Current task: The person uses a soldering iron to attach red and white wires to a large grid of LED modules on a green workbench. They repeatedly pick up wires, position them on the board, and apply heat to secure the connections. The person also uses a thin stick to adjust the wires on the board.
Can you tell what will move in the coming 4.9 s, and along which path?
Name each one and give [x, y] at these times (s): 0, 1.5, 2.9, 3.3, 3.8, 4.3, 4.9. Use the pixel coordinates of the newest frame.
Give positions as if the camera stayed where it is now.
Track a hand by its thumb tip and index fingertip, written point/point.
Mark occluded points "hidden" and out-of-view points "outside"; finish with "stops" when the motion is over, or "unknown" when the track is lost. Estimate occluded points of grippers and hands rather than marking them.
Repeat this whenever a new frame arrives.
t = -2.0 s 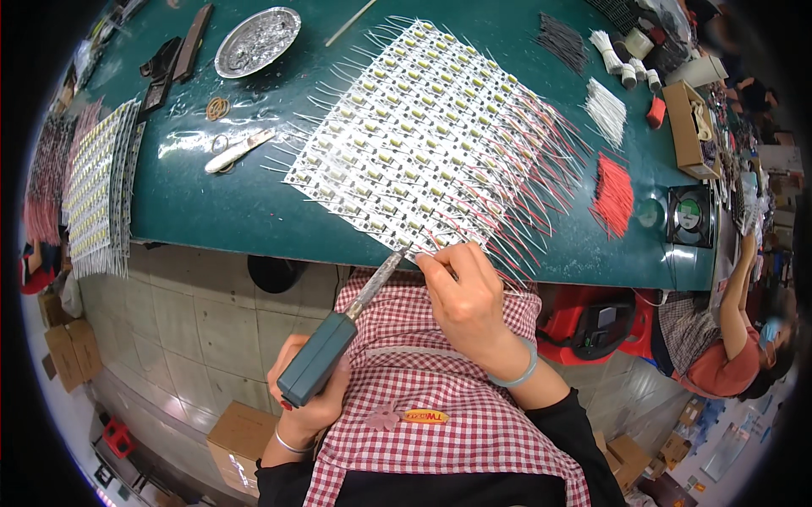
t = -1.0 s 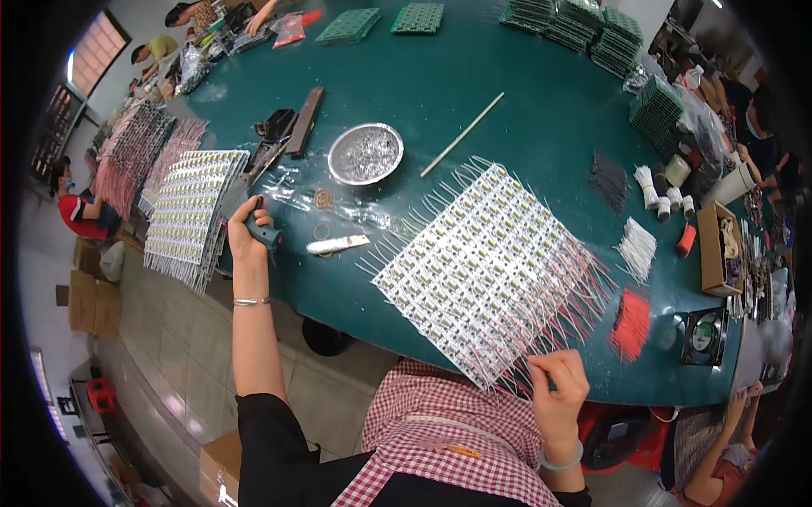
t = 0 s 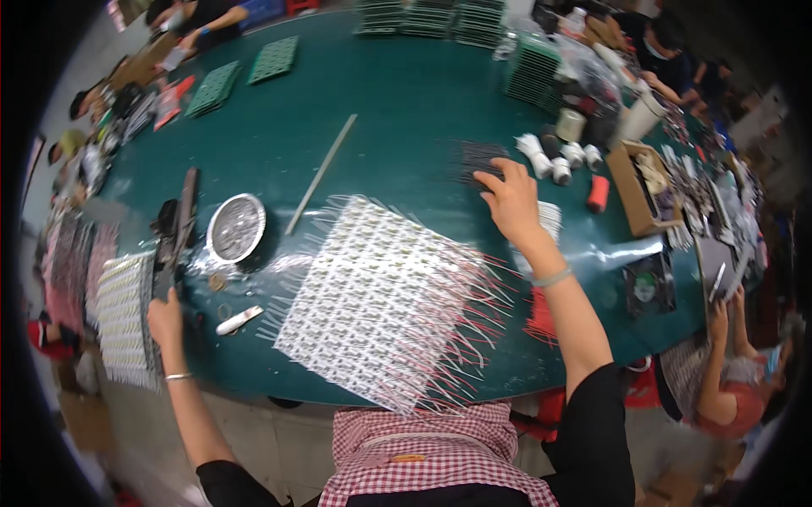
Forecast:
thin pale stick: [321, 172] [382, 248] [332, 412] [333, 412] [339, 389] [349, 352] [358, 329]
left hand: [166, 291]/[161, 307] [351, 326]/[366, 336] [320, 453]/[329, 455] [318, 452]/[326, 452] [321, 437]/[324, 434] [325, 405]/[325, 400] [333, 383]/[333, 378]
right hand: [480, 197]/[475, 178] [363, 289]/[352, 279] [394, 326]/[381, 291] [393, 324]/[381, 291] [391, 325]/[382, 291] [410, 305]/[402, 270] [445, 280]/[418, 258]

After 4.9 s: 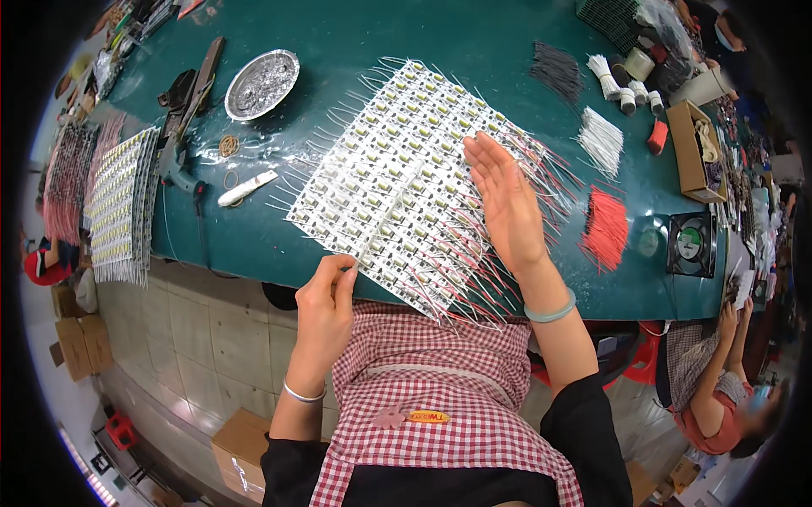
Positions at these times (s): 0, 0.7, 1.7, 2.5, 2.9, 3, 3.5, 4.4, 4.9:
thin pale stick: [390, 210] [400, 208] [408, 213] [418, 218] [416, 219] [413, 220] [415, 223] [364, 206] [373, 204]
left hand: [349, 271]/[350, 265] [358, 277]/[361, 259] [361, 281]/[369, 258] [369, 285]/[380, 259] [366, 295]/[384, 259] [365, 294]/[381, 257] [375, 302]/[386, 256] [341, 290]/[341, 261] [349, 286]/[350, 252]
right hand: [514, 159]/[479, 136] [509, 160]/[474, 140] [462, 168]/[442, 167] [467, 175]/[448, 176] [462, 182]/[442, 183] [458, 187]/[441, 188] [466, 187]/[438, 185] [423, 215]/[421, 208] [447, 250]/[442, 240]

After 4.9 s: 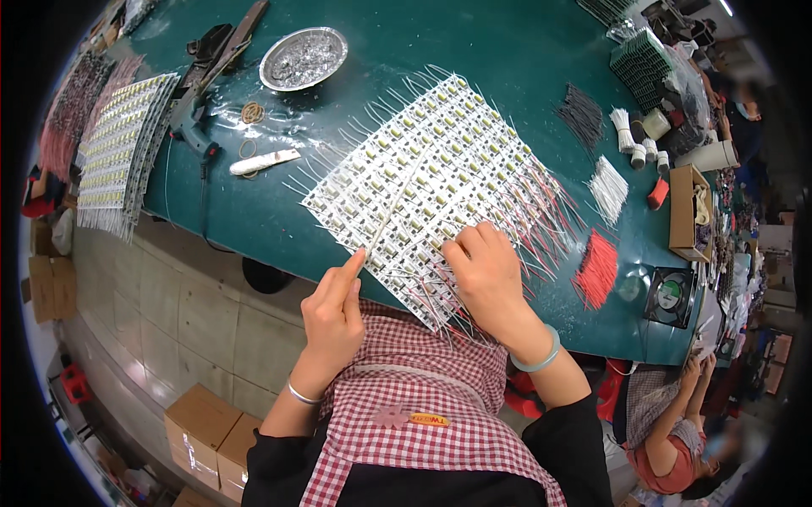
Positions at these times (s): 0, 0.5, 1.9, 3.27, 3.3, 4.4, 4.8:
thin pale stick: [393, 205] [396, 207] [392, 204] [411, 207] [412, 207] [450, 174] [450, 167]
left hand: [353, 282]/[361, 249] [354, 280]/[363, 250] [354, 277]/[359, 246] [345, 277]/[367, 241] [345, 276]/[367, 240] [384, 238]/[411, 206] [385, 232]/[412, 199]
right hand: [455, 264]/[452, 254] [430, 244]/[425, 235] [433, 268]/[439, 259] [436, 290]/[438, 282] stops

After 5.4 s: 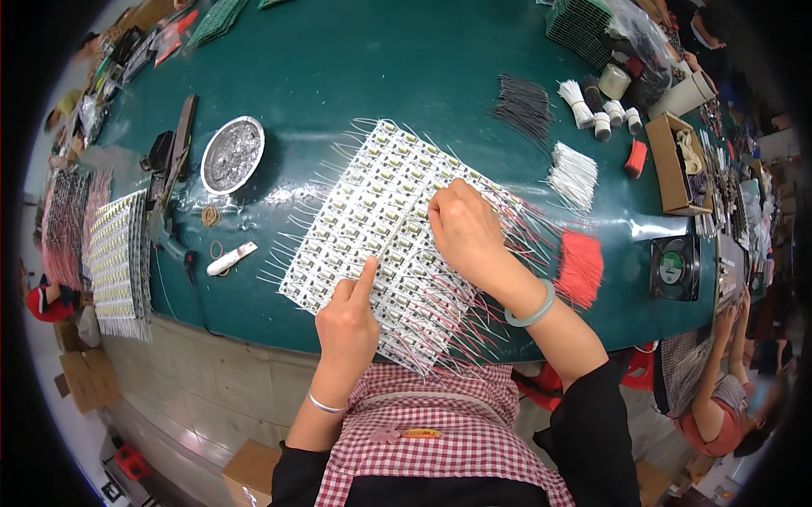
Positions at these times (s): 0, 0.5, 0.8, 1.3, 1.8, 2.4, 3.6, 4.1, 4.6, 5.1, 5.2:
thin pale stick: [402, 217] [391, 240] [391, 240] [400, 226] [421, 190] [436, 184] [448, 195] [450, 200] [449, 198] [397, 226] [363, 230]
left hand: [360, 294]/[372, 258] [349, 316]/[358, 283] [348, 316]/[357, 283] [355, 312]/[367, 271] [380, 271]/[396, 229] [386, 264]/[405, 223] [396, 269]/[414, 228] [410, 277]/[421, 233] [410, 272]/[421, 230] [360, 311]/[370, 271] [334, 315]/[338, 282]
right hand: [440, 211]/[441, 212] [441, 209]/[445, 211] [436, 213]/[442, 209] [443, 215]/[445, 210] [459, 227]/[456, 212] [459, 227]/[454, 214] [476, 154]/[472, 158] [471, 164]/[471, 166] [465, 167]/[468, 167] [467, 202]/[469, 170] [443, 233]/[449, 188]

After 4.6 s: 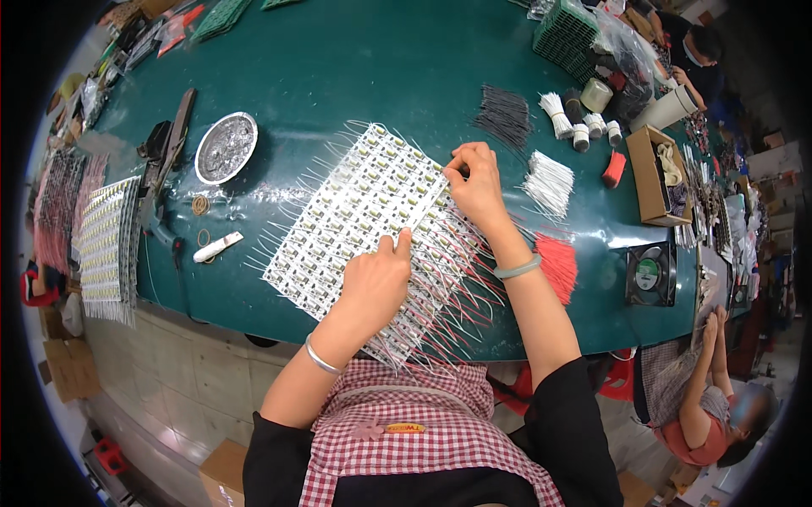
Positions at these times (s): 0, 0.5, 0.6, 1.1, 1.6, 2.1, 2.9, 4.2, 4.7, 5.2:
thin pale stick: [430, 199] [379, 220] [347, 221] [449, 235] [382, 87] [367, 63] [354, 76] stops
left hand: [390, 269]/[402, 229] [340, 304]/[351, 264] [314, 306]/[320, 273] [376, 301]/[384, 289] [320, 158]/[330, 131] [318, 96]/[329, 78] [165, 265]/[158, 255] [156, 240]/[150, 250] [151, 236]/[149, 244] [154, 236]/[151, 231]
right hand: [447, 171]/[450, 172] [447, 203]/[450, 173] [423, 232]/[431, 190] [467, 207]/[435, 228] [400, 274]/[419, 221] unknown

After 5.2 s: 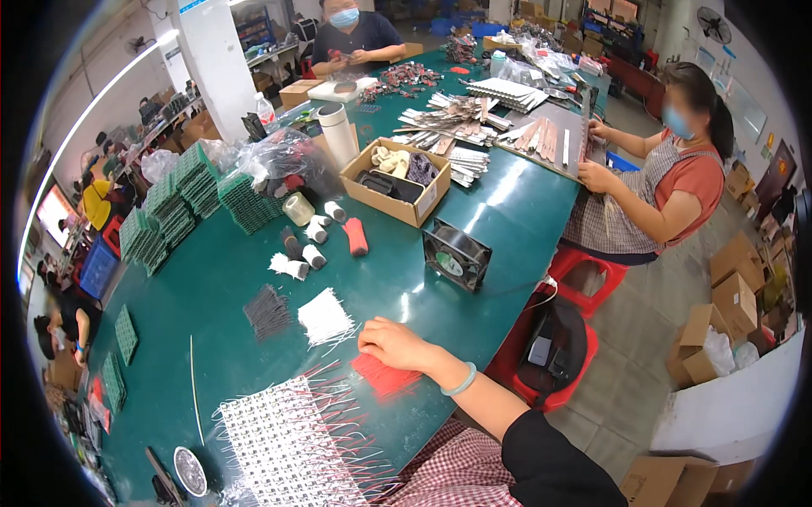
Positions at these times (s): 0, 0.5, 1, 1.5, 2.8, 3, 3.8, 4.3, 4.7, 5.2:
left hand: outside outside outside outside outside [217, 505]/[211, 502] [210, 492]/[205, 488] [205, 487]/[201, 482] [198, 485]/[194, 480] [188, 476]/[184, 469]

